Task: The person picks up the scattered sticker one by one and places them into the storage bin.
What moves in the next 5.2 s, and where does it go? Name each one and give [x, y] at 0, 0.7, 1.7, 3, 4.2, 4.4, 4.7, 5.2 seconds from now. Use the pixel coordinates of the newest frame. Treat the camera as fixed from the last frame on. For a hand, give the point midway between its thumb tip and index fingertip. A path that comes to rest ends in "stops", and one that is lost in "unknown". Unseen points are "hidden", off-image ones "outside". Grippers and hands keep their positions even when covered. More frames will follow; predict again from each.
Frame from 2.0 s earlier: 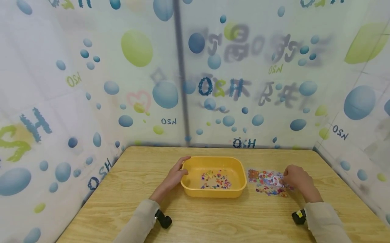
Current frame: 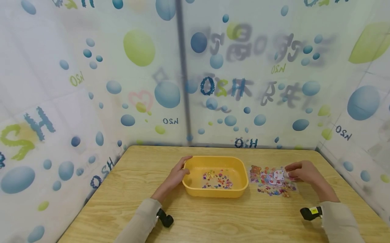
clear sticker sheet with brown bear and white rabbit: [270, 175] [270, 168] [271, 159] [250, 161] [225, 165] [223, 166] [219, 168] [213, 169]
right hand: [285, 171] [286, 166] [288, 161] [266, 159] [238, 159] [235, 159] [230, 158] [221, 156]

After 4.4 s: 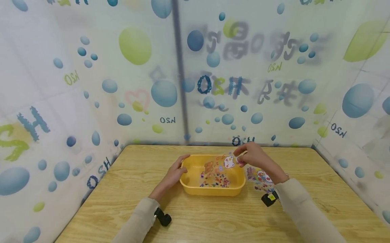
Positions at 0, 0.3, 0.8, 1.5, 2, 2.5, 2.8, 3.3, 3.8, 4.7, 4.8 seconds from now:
clear sticker sheet with brown bear and white rabbit: [221, 165] [217, 166] [211, 168] [207, 173] [208, 173] [210, 174] [210, 175] stops
right hand: [232, 157] [227, 156] [218, 155] [211, 158] [216, 158] [220, 162] [221, 164] [221, 164] [223, 167] stops

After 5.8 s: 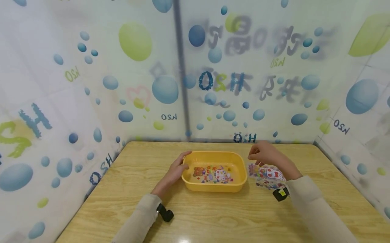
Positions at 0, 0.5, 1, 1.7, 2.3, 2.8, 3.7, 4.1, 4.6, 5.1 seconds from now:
right hand: [245, 159] [264, 168] [281, 172] [283, 177] [283, 177] [283, 178] [283, 176] [283, 171] [284, 166] [287, 165]

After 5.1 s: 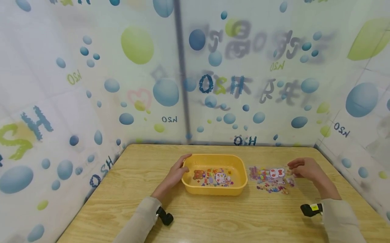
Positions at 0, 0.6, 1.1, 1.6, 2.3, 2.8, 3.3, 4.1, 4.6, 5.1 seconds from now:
clear sticker sheet with white and red cartoon: [271, 173] [273, 168] [275, 162] [275, 160] [275, 159] [273, 158] [267, 154] [244, 153] [226, 158] [209, 162]
right hand: [288, 167] [292, 163] [293, 158] [292, 157] [292, 156] [291, 154] [285, 150] [259, 148] [237, 150] [217, 152]

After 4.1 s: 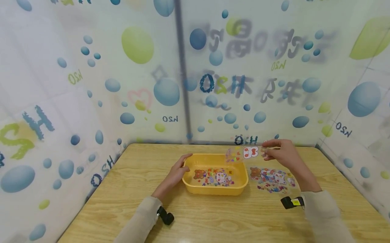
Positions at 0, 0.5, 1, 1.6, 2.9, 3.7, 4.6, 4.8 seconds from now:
clear sticker sheet with white and red cartoon: [245, 153] [226, 158] [210, 161] [203, 164] [208, 173] [210, 174] stops
right hand: [260, 148] [238, 150] [217, 151] [209, 155] [216, 160] [220, 164] [223, 168] [223, 169]

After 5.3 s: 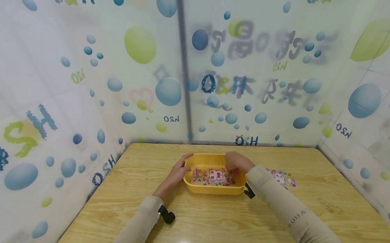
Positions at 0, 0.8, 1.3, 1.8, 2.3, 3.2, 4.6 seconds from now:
right hand: [225, 169] [238, 163] [259, 163] [274, 170] [284, 180] stops

